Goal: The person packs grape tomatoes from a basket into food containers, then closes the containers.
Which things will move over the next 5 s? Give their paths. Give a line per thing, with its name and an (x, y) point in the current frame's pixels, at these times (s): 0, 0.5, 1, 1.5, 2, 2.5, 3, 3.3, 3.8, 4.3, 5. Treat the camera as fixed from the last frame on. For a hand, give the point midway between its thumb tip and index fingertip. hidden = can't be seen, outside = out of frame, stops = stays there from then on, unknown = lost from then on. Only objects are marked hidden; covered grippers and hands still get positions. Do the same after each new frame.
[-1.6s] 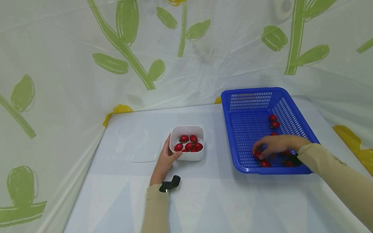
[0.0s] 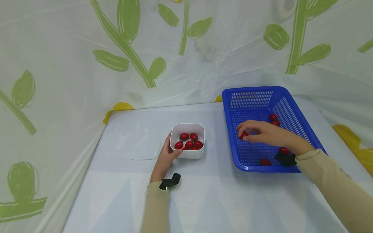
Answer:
red grape tomato: (243, 135) (231, 129) (223, 131) (212, 134) (196, 138) (193, 142) (192, 144) (191, 146) stops
right hand: (241, 138) (228, 129) (223, 130) (211, 133) (194, 137) (189, 141) (188, 145) (187, 147) (187, 147) (187, 144) (193, 140)

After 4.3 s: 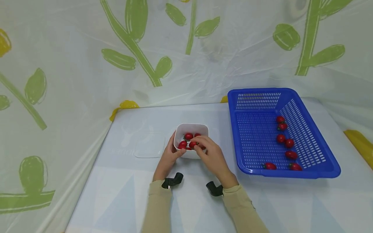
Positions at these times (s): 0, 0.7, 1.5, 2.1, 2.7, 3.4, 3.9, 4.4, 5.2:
right hand: (192, 144) (197, 141) (223, 133) (240, 140) (255, 145) (265, 155) (262, 163) (264, 169) (263, 166)

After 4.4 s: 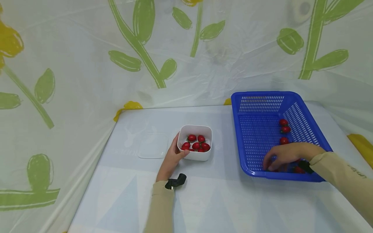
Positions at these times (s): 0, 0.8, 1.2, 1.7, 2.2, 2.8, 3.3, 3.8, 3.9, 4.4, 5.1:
red grape tomato: (272, 167) (270, 165) (268, 162) (264, 147) (259, 134) (244, 132) (221, 136) (209, 134) (207, 134) (206, 136) (203, 138)
right hand: (267, 171) (266, 168) (267, 165) (261, 149) (256, 135) (240, 132) (217, 136) (205, 134) (203, 134) (202, 136) (201, 139)

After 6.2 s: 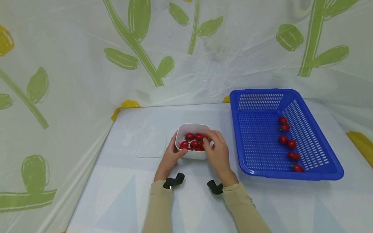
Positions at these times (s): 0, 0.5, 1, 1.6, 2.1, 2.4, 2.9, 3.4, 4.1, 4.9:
red grape tomato: (298, 168) (298, 168) (298, 168) (298, 168) (298, 168) (298, 168) (298, 168) (298, 168) (292, 159) (282, 150)
right hand: (202, 136) (198, 137) (197, 146) (232, 146) (266, 142) (278, 152) (286, 164) (287, 165) (290, 165) (280, 154)

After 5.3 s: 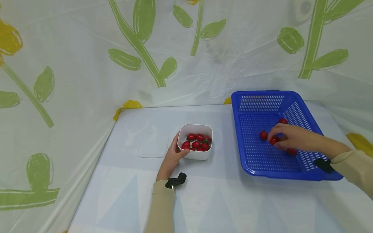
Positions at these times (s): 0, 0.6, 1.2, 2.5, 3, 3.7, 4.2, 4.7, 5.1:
red grape tomato: (274, 140) (257, 131) (231, 128) (204, 134) (202, 136) (198, 140) stops
right hand: (271, 145) (252, 134) (227, 129) (201, 133) (199, 136) (196, 141) (197, 140) (198, 138) (199, 137)

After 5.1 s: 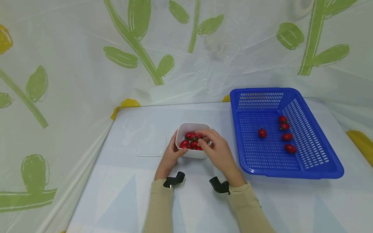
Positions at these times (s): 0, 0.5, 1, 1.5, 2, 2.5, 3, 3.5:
right hand: (197, 137) (211, 131) (237, 135) (262, 131) (274, 129) (282, 137) (282, 146) (282, 152)

